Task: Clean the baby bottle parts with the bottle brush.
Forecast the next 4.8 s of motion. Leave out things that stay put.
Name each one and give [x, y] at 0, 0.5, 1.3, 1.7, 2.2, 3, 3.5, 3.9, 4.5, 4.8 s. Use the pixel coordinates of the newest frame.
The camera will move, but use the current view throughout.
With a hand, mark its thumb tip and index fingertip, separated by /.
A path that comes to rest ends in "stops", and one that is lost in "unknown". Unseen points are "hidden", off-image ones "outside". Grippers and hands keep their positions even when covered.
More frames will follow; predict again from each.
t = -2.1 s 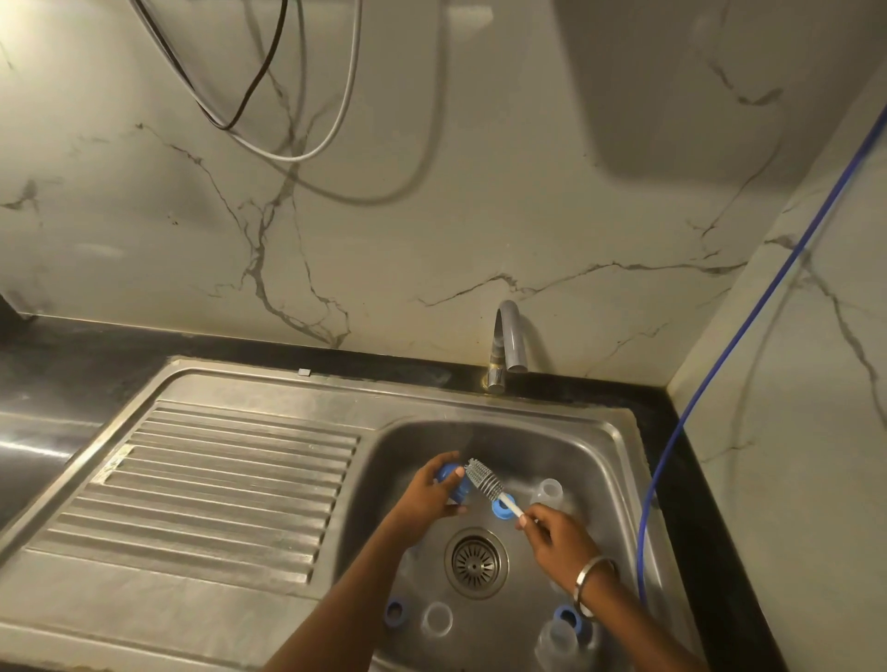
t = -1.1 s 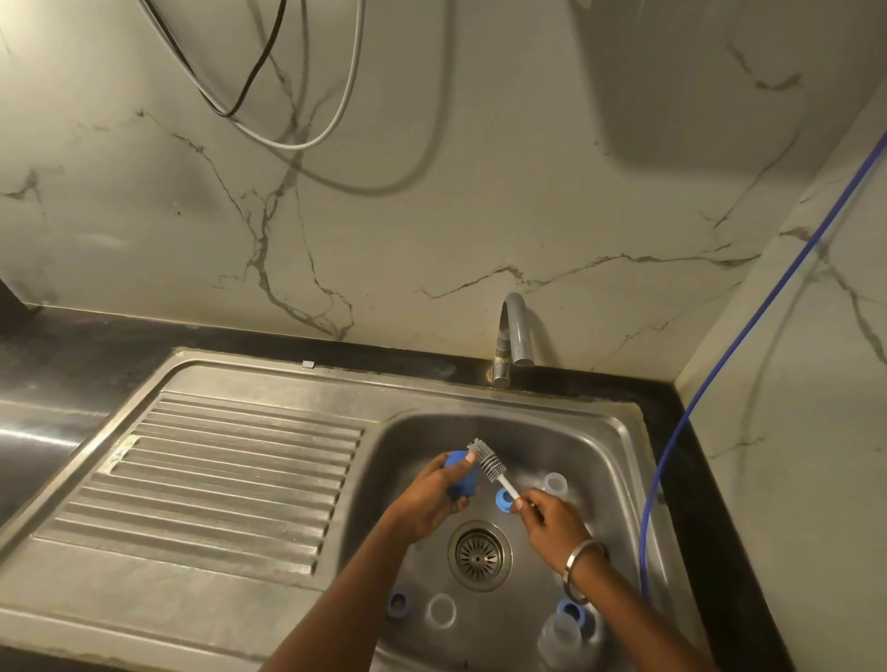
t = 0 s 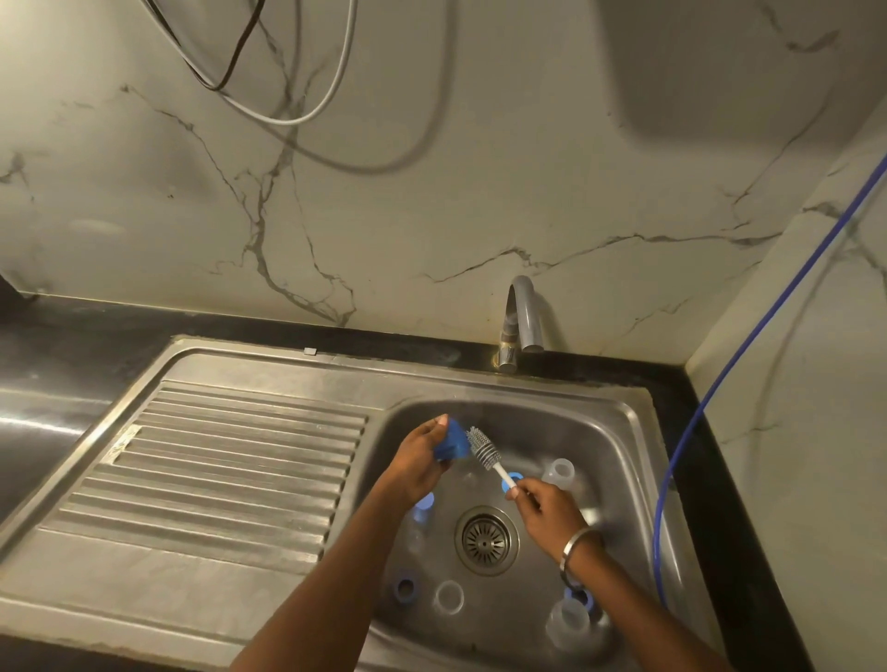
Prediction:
white and grey bottle brush: [509, 479] [492, 487] [499, 486] [503, 489] [503, 491] [498, 506] [487, 511] [491, 513] [498, 513] [496, 521]
blue domed bottle cap: [453, 441] [451, 446] [433, 438] [439, 455] [435, 461] [429, 471] stops
light blue flat-topped bottle cap: [424, 506] [424, 506] [424, 506] [424, 506] [424, 506] [426, 495] [430, 478] [464, 488] [467, 482] [455, 483]
left hand: [447, 423]/[455, 424] [447, 425]/[455, 441] [445, 447]/[434, 426] [435, 463]/[438, 451] [438, 469]/[437, 449] [429, 498]/[419, 487] [419, 467]/[433, 474] [454, 468]/[467, 485] [458, 468]/[470, 464] [463, 474]/[461, 466]
right hand: [515, 488]/[509, 499] [498, 491]/[496, 503] [504, 489]/[505, 503] [509, 489]/[510, 504] [507, 493]/[511, 508] [505, 511]/[512, 522] [494, 516]/[495, 527] [497, 518]/[498, 533] [501, 518]/[504, 535] [491, 529]/[497, 526]

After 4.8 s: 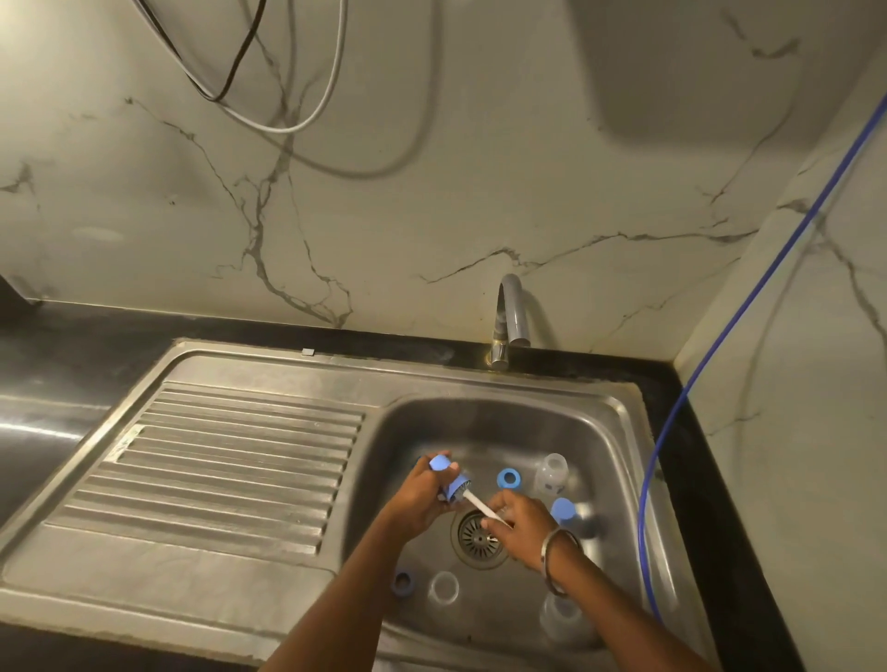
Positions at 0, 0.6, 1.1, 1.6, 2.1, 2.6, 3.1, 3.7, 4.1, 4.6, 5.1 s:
white and grey bottle brush: [488, 511] [487, 500] [489, 496] [490, 522] [490, 507] [490, 505] [488, 509] [495, 516] [518, 501] [516, 496] [516, 504]
light blue flat-topped bottle cap: [449, 477] [451, 464] [454, 462] [435, 446] [414, 432] [417, 431] [414, 434] [406, 439] [418, 435] [426, 443] [418, 446]
left hand: [457, 467]/[455, 460] [455, 452]/[451, 444] [462, 454]/[456, 445] [438, 436]/[439, 432] [423, 427]/[414, 429] [422, 425]/[420, 423] [420, 428]/[421, 429] [413, 434]/[402, 426] [429, 437]/[421, 427] [416, 429]/[438, 436] [414, 427]/[434, 439]
right hand: [484, 519]/[489, 516] [494, 507]/[490, 512] [495, 505]/[495, 511] [484, 549]/[483, 545] [508, 553]/[532, 549] [513, 539]/[523, 555] [508, 546]/[520, 558] [518, 547]/[533, 565] [540, 538]/[554, 559] [532, 529]/[547, 549] [538, 541]/[549, 556]

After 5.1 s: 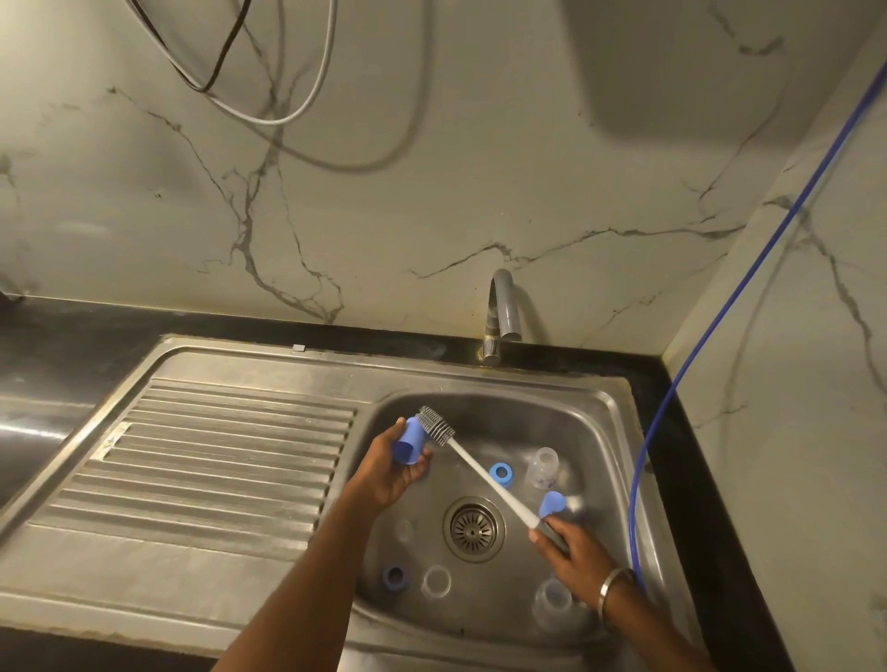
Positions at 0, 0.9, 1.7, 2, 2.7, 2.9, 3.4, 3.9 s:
white and grey bottle brush: [507, 497] [513, 492] [508, 502] [515, 498] [510, 514] [506, 515] [512, 513] [522, 516]
light blue flat-topped bottle cap: [410, 441] [424, 440] [415, 434] [427, 440] [429, 444] [421, 452] [418, 442] [414, 472]
left hand: [406, 422]/[426, 434] [420, 413]/[440, 431] [410, 412]/[434, 424] [419, 420]/[442, 433] [423, 433]/[432, 436] [417, 432]/[429, 444] [426, 435]/[416, 433] [417, 483]/[416, 463]
right hand: [529, 533]/[540, 549] [533, 528]/[539, 541] [532, 540]/[539, 549] [533, 536]/[540, 550] [534, 552]/[540, 562] [531, 551]/[539, 562] [534, 552]/[540, 563] [544, 551]/[547, 552]

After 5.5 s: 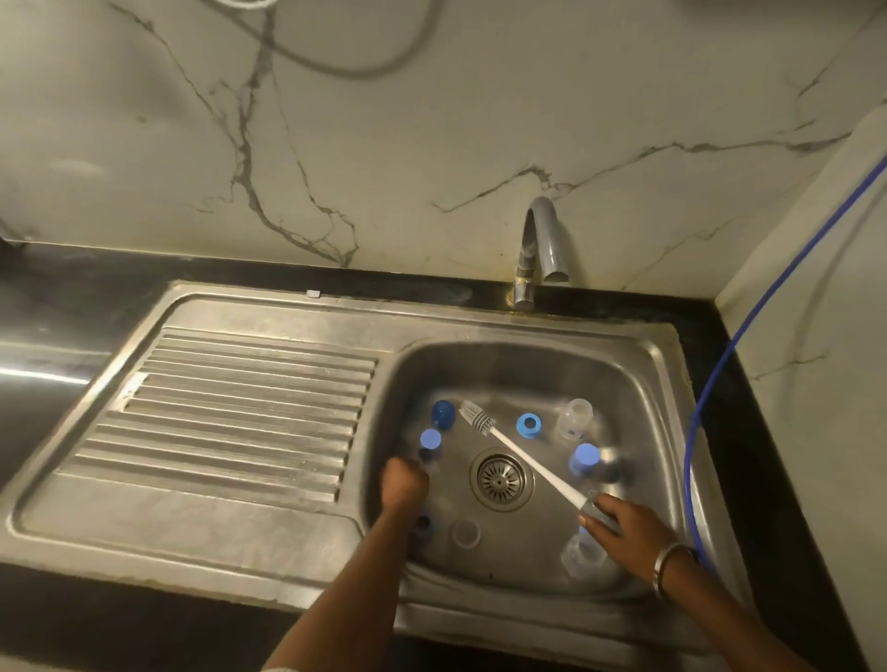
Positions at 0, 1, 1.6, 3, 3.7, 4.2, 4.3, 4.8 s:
white and grey bottle brush: [553, 479] [538, 477] [526, 485] [529, 478] [544, 476] [544, 461] stops
clear bottle nipple: hidden [439, 406] [436, 404] [437, 397] [429, 396] [458, 402] [455, 404] [465, 406]
left hand: [421, 472]/[421, 484] [427, 396]/[433, 398] [425, 395]/[431, 389] [423, 386]/[437, 384] [418, 386]/[436, 385] [456, 409]/[472, 398] [454, 405]/[454, 390] [447, 393]/[473, 407]
right hand: [583, 519]/[584, 515] [579, 523]/[570, 494] [555, 534]/[571, 519] [549, 516]/[557, 517] [575, 498]/[557, 524] [573, 490]/[562, 505] stops

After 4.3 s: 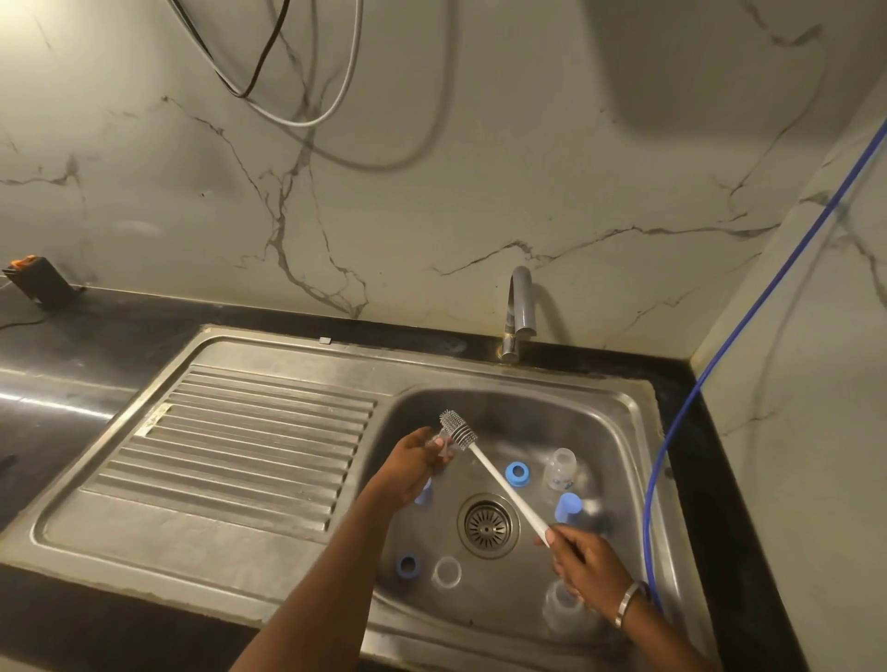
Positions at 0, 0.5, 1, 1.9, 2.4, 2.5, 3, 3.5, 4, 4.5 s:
clear bottle nipple: [441, 443] [449, 444] [447, 443] [445, 439] [442, 443] [448, 444] [442, 442] [442, 441] [433, 443] [423, 490]
left hand: [440, 444]/[442, 431] [434, 433]/[457, 446] [437, 440]/[456, 436] [444, 442]/[446, 436] [445, 447]/[461, 453] [451, 451]/[460, 453] [445, 448]/[447, 444] [441, 449]/[458, 455] [435, 454]/[447, 458] [421, 495]/[414, 503]

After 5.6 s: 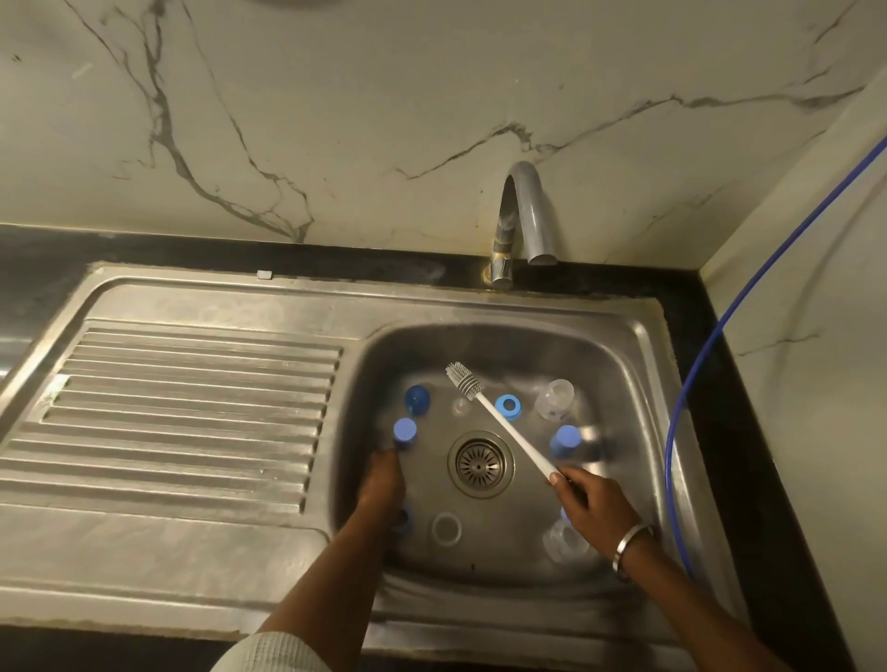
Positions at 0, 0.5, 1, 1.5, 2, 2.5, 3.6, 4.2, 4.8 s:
white and grey bottle brush: [531, 450] [526, 459] [537, 471] [526, 492] [524, 476] [513, 478] [512, 473] [515, 470] [509, 474]
dark blue screw ring: [402, 520] [403, 496] [404, 469] [406, 440] [430, 406] [430, 400] stops
left hand: [404, 453]/[394, 456] [408, 501]/[391, 486] [410, 493]/[394, 479] [409, 442]/[415, 446] [429, 408]/[441, 412] [426, 389]/[442, 404] stops
right hand: [553, 479]/[550, 489] [550, 482]/[553, 500] [562, 494]/[566, 514] [553, 515]/[566, 532] [553, 500]/[559, 517] [536, 504]/[538, 518] [536, 493]/[537, 503] [541, 488]/[538, 497] [536, 493]/[535, 515]

